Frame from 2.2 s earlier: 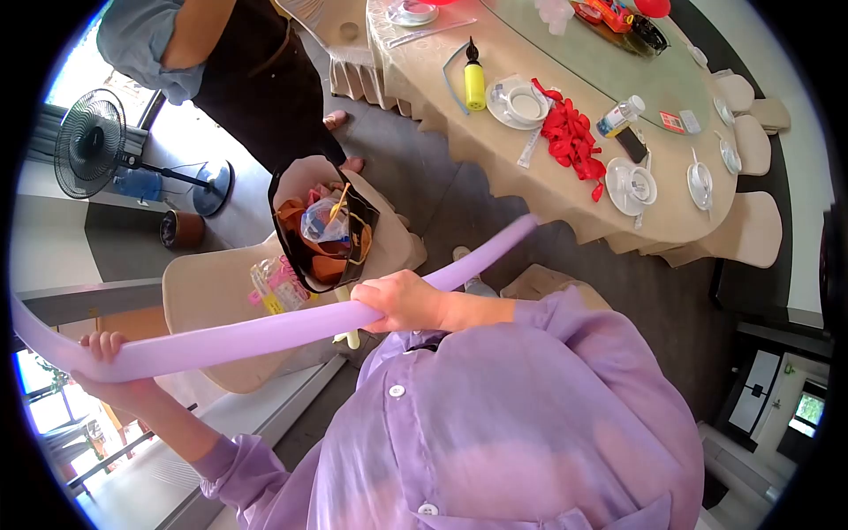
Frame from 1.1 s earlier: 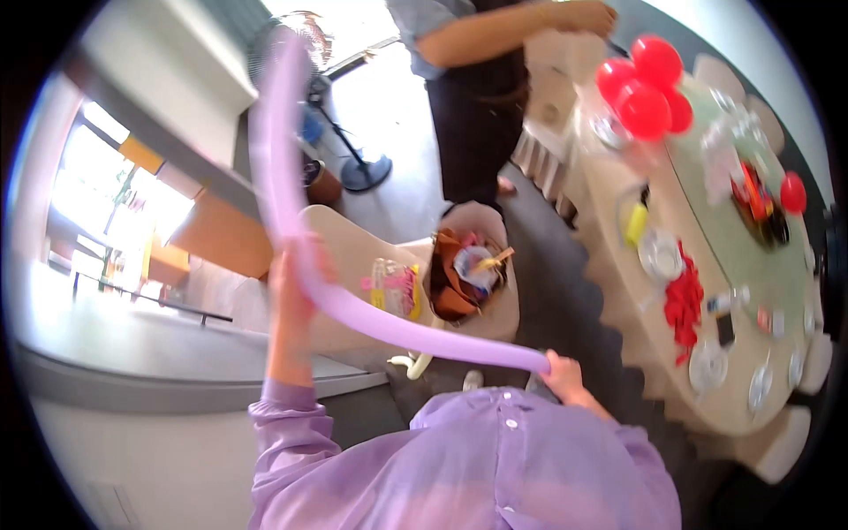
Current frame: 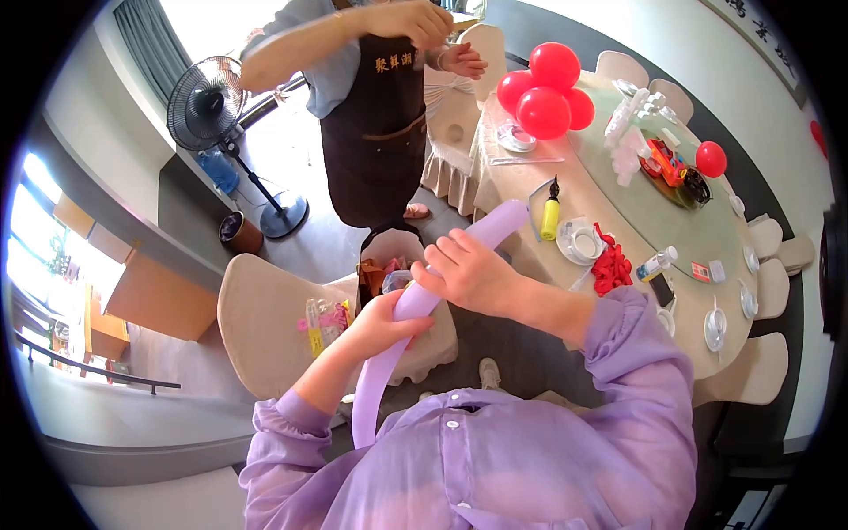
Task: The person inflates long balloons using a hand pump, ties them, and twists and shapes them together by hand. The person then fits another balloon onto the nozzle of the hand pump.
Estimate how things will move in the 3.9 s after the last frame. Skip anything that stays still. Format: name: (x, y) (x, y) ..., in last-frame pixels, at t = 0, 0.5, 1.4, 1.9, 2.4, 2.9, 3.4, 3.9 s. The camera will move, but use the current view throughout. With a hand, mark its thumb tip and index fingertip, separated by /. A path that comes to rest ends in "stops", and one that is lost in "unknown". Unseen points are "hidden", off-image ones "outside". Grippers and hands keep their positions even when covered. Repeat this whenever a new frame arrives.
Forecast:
long purple balloon: (382, 360) (372, 366) (273, 414) hidden hidden hidden hidden hidden
left hand: (429, 327)/(423, 314) (427, 344)/(413, 298) (306, 419)/(279, 402) unknown
right hand: (437, 279)/(426, 266) (460, 274)/(452, 261) (305, 294)/(269, 286) (128, 472)/(85, 403) unknown

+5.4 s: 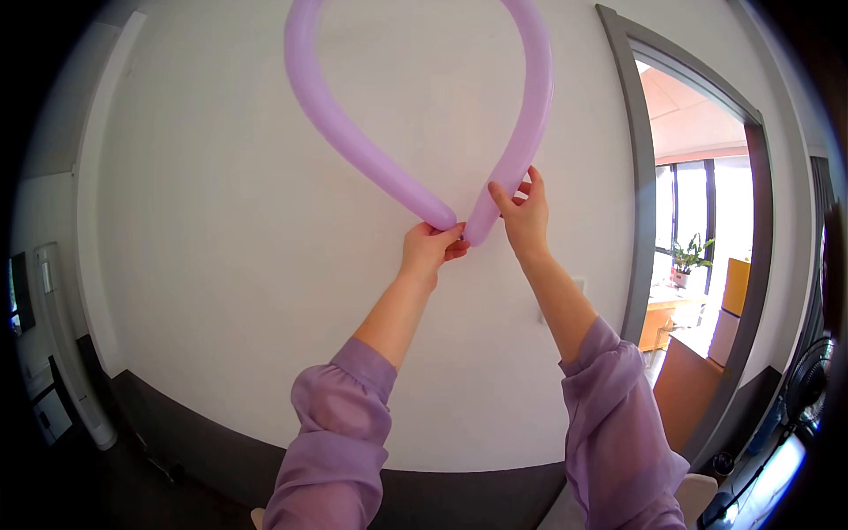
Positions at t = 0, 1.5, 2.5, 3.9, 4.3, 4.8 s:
long purple balloon: (302, 46) (380, 97) (742, 426) (724, 406) (741, 422) (779, 454)
left hand: (458, 222)/(459, 223) (477, 278)/(481, 282) outside outside outside outside
right hand: (493, 185)/(529, 170) (528, 234)/(550, 228) outside outside outside outside

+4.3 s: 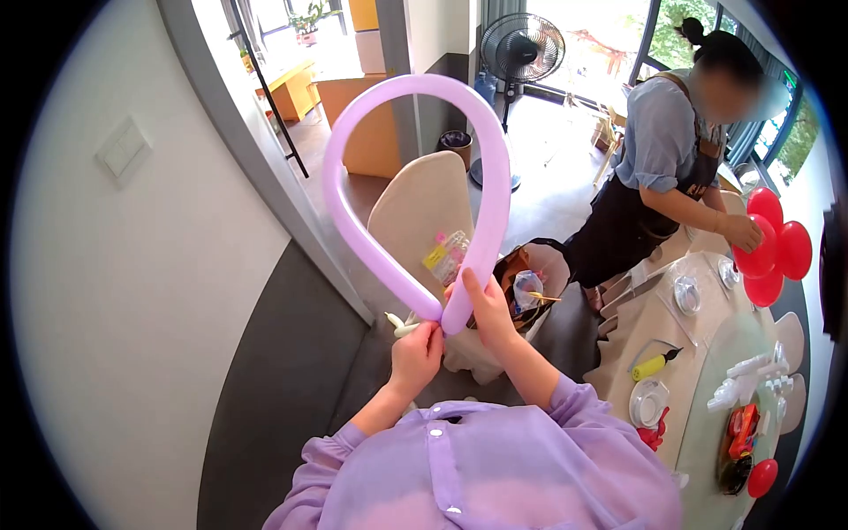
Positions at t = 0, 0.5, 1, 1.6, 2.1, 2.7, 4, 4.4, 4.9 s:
long purple balloon: (417, 83) (510, 93) (381, 105) (380, 201) (370, 120) (501, 87) (539, 229) (544, 203) (547, 238)
long pale yellow balloon: (405, 329) (405, 329) (405, 329) (405, 329) (433, 292) (615, 257) (608, 267) (637, 250) (654, 295)
left hand: (435, 327)/(438, 334) (419, 306)/(426, 307) (366, 331)/(372, 334) (344, 378)/(348, 379) (350, 327)/(355, 327) (384, 241)/(383, 241) (408, 281)/(406, 280) (435, 276)/(434, 281) (472, 323)/(468, 329)
right hand: (468, 271)/(460, 268) (453, 329)/(440, 332) (462, 350)/(459, 355) (425, 323)/(426, 328) (430, 302)/(435, 297) (620, 274)/(611, 244) (577, 277)/(565, 250) (617, 239)/(620, 216) (676, 248)/(671, 243)

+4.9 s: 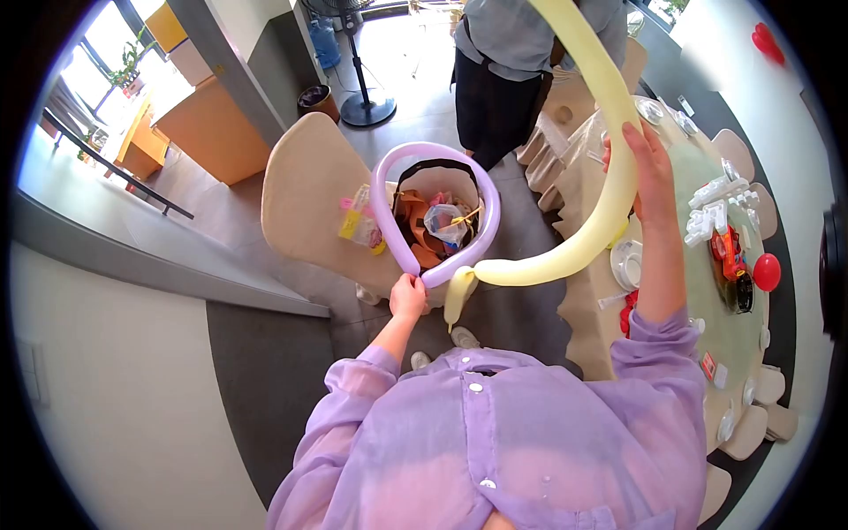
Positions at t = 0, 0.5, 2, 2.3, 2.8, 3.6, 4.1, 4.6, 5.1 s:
long purple balloon: (454, 154) (519, 151) (380, 225) stops
long pale yellow balloon: (620, 185) (612, 185) (628, 247) (590, 265) (565, 285) (546, 363) (535, 376) (526, 363) (504, 362)
left hand: (421, 278)/(421, 285) (408, 275)/(408, 279) (426, 242)/(437, 254) (380, 226)/(402, 219) (407, 266)/(419, 260) (411, 297)/(425, 300) (429, 317)/(440, 309) (448, 307)/(448, 287) (297, 279)/(325, 263)
right hand: (629, 124)/(615, 116) (624, 128)/(611, 122) (684, 179)/(664, 179) (641, 192)/(626, 193) (592, 181)/(606, 164) (520, 228)/(537, 177) (479, 211)/(462, 173) (428, 262)/(414, 216) (483, 389)/(461, 361)

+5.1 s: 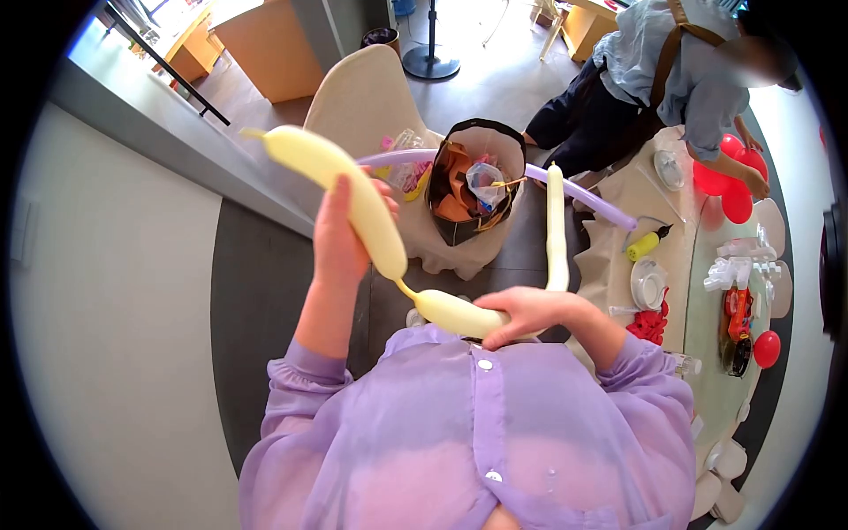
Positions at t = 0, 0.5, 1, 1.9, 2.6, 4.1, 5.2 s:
long pale yellow balloon: (530, 318) (522, 280) (459, 280) (427, 295) (410, 291) (428, 271) (460, 299)
left hand: (337, 177)/(369, 171) (421, 304)/(412, 268) (350, 302)/(349, 281) (519, 295)/(521, 264) (558, 277)/(547, 256) (518, 272)/(515, 262) (523, 279)/(519, 252)
right hand: (489, 349)/(473, 316) (482, 302)/(494, 272) (550, 257)/(548, 237) (583, 240)/(588, 238) (575, 250)/(583, 246) (539, 278)/(549, 277) (573, 236)/(568, 225)

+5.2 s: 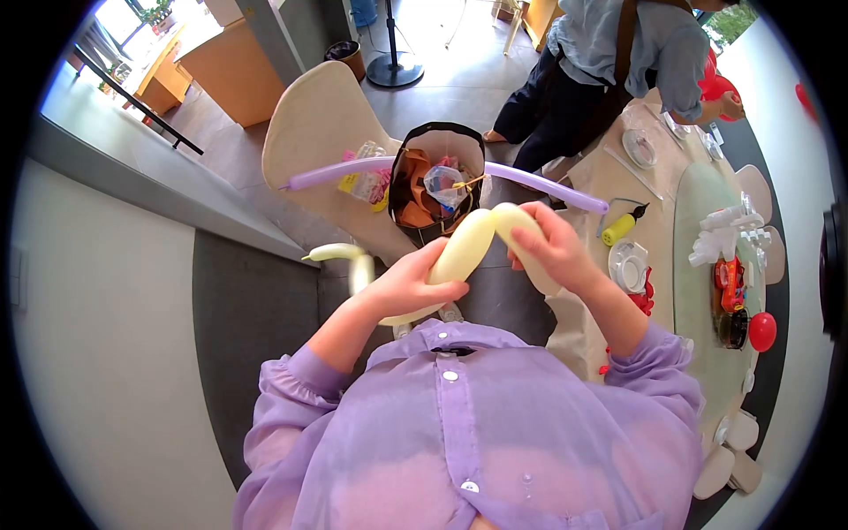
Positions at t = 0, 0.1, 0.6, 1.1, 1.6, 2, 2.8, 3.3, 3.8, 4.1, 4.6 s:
long pale yellow balloon: (404, 307) (412, 298) (422, 291) (403, 329) (383, 331) (376, 289) (376, 287) (368, 278) (371, 270) (371, 256) (409, 240)
left hand: (465, 281)/(463, 254) (458, 288)/(458, 260) (475, 257)/(462, 229) (450, 251)/(459, 243) (435, 301)/(438, 295) (405, 298)/(397, 270) (430, 303)/(438, 274) (420, 304)/(426, 280) (403, 289)/(398, 270) (412, 258)/(405, 246) (429, 237)/(423, 202)
right hand: (513, 231)/(511, 219) (524, 211)/(508, 218) (496, 202)/(483, 189) (466, 236)/(446, 201) (478, 233)/(469, 202) (507, 242)/(486, 216) (492, 221)/(502, 201) (483, 311)/(478, 255) (475, 290)/(465, 258) (465, 278)/(455, 263) (477, 214)/(424, 234)

